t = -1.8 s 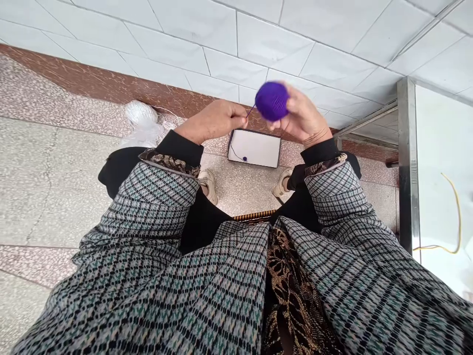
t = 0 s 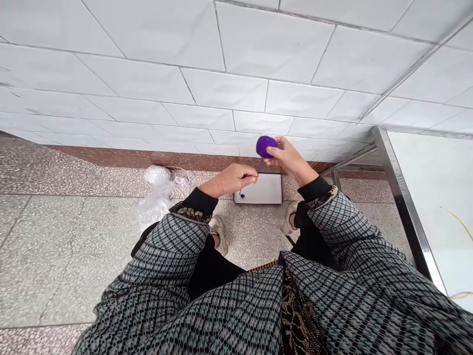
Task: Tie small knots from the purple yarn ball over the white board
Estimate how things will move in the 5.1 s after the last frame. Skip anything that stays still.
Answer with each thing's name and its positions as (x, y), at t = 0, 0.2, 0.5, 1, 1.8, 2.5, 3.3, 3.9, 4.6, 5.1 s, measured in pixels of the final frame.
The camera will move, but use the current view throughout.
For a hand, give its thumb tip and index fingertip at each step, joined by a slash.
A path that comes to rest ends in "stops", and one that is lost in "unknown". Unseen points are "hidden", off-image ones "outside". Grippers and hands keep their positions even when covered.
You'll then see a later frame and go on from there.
purple yarn ball: (266, 147) (270, 142) (276, 133) (268, 153) (261, 154) (274, 135) (268, 140) (279, 132) (275, 132) (287, 122)
small purple yarn bundle: (242, 196) (242, 196) (242, 196) (245, 197) (248, 193) (242, 179) (249, 194) (255, 205) (251, 185) (249, 172)
left hand: (256, 178)/(251, 184) (251, 170)/(249, 176) (250, 173)/(247, 180) (247, 169)/(245, 175) (251, 171)/(248, 177) (254, 170)/(252, 175) (257, 172)/(253, 178) (256, 170)/(252, 175) (258, 178)/(254, 182) (254, 175)/(260, 169)

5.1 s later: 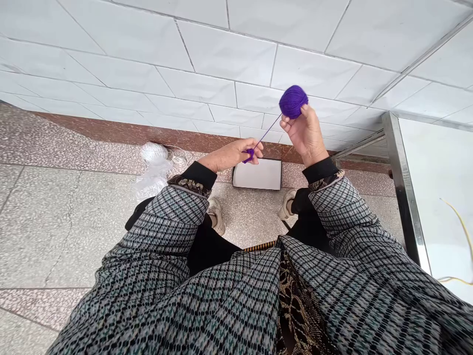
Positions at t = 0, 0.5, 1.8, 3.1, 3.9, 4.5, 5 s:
purple yarn ball: (293, 102) (305, 99) hidden (163, 224) (225, 172) (245, 176) (245, 176)
small purple yarn bundle: (249, 155) (244, 141) (247, 149) (278, 155) (273, 158) (248, 151) (238, 150)
left hand: (255, 158)/(261, 152) (246, 143)/(242, 140) (242, 150)/(243, 146) (173, 222)/(162, 218) (227, 178)/(229, 168) (237, 139)/(241, 137) (242, 153)/(241, 148)
right hand: (289, 96)/(285, 103) (290, 102)/(288, 103) (256, 160)/(254, 155) (272, 154)/(274, 157) (276, 166)/(271, 157) (256, 158)/(247, 148) (244, 157)/(240, 143)

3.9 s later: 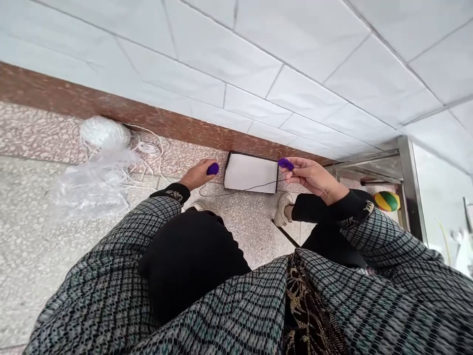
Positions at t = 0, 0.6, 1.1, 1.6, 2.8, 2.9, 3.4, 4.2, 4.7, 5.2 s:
purple yarn ball: (213, 169) (246, 179) stops
small purple yarn bundle: (285, 164) (265, 154) (258, 153) (252, 140) (255, 142) (256, 148) (257, 150) (256, 151) (258, 152) (260, 151)
left hand: (214, 176)/(217, 164) (255, 138)/(254, 135) (265, 158)/(260, 151) (259, 146)/(243, 142) (248, 146)/(251, 145) (250, 148)/(253, 149) (258, 148)/(253, 149) (259, 149)/(252, 153) (256, 153)/(251, 158) (255, 152)/(252, 157)
right hand: (288, 173)/(283, 162) (271, 163)/(266, 151) (261, 161)/(261, 144) (271, 141)/(274, 136) (258, 150)/(264, 150) (256, 148)/(261, 151) (262, 143)/(268, 147) (259, 149)/(259, 152) (258, 150)/(262, 152) (258, 147)/(264, 148)

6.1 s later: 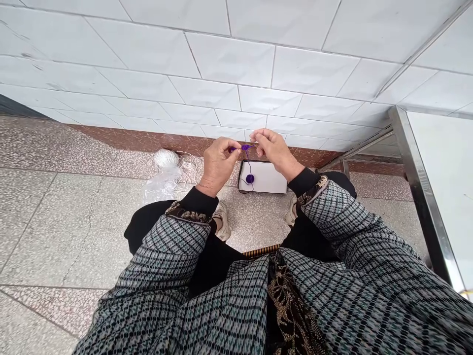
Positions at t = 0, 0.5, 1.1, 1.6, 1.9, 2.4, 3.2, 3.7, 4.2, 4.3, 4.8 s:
small purple yarn bundle: (243, 148) (247, 152) (246, 152) (246, 150) (252, 147) (250, 151) (252, 151) (265, 138) (267, 147) (266, 149) (269, 157)
left hand: (238, 151)/(238, 150) (241, 151)/(240, 143) (247, 153)/(242, 154) (248, 147)/(237, 153) (245, 146)/(243, 139) (252, 155)/(253, 150) (259, 153)/(249, 152) (263, 156)/(264, 160) (266, 159)/(266, 165) (266, 163)/(267, 168) (263, 162)/(262, 168)
right hand: (249, 137)/(251, 139) (246, 149)/(249, 148) (245, 147)/(247, 147) (242, 152)/(247, 151) (244, 144)/(256, 148) (241, 148)/(253, 151) (245, 148)/(252, 151) (259, 138)/(266, 144) (263, 149)/(268, 150) (264, 153)/(268, 152) (263, 160)/(266, 158)

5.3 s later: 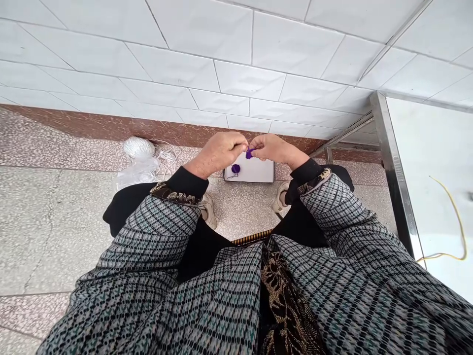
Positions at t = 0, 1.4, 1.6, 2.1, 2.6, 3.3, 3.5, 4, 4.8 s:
small purple yarn bundle: (249, 154) (254, 146) (248, 146) (249, 138) (245, 139) (243, 130) (244, 134) (246, 142) (253, 126)
left hand: (245, 148)/(245, 155) (248, 155)/(247, 162) (242, 148)/(243, 155) (245, 152)/(246, 158) (244, 140)/(245, 140) (245, 132)/(242, 138) (243, 137)/(243, 140) (243, 143)/(241, 147) (249, 150)/(249, 155)
right hand: (249, 155)/(249, 152) (251, 150)/(253, 148) (244, 149)/(248, 145) (243, 143)/(248, 141) (239, 141)/(248, 140) (246, 136)/(246, 134) (242, 135)/(247, 135) (240, 143)/(248, 138) (243, 131)/(255, 128)

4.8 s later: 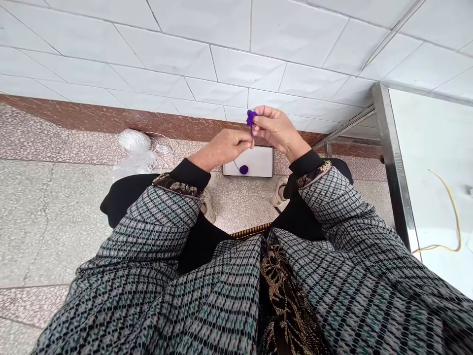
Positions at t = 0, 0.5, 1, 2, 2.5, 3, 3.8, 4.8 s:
small purple yarn bundle: (251, 118) (250, 124) (248, 130) (247, 137) (248, 133) (247, 142) (249, 120) (252, 123)
left hand: (247, 143)/(247, 149) (245, 142)/(245, 148) (240, 135)/(240, 142) (235, 132)/(239, 139) (236, 134)/(239, 142) (237, 135)/(240, 141) (245, 130)/(247, 131) (246, 138)/(248, 143)
right hand: (241, 123)/(253, 120) (240, 128)/(250, 125) (239, 134)/(249, 128) (241, 140)/(249, 133) (243, 136)/(249, 131) (243, 146)/(248, 138) (239, 116)/(253, 119) (244, 127)/(254, 123)

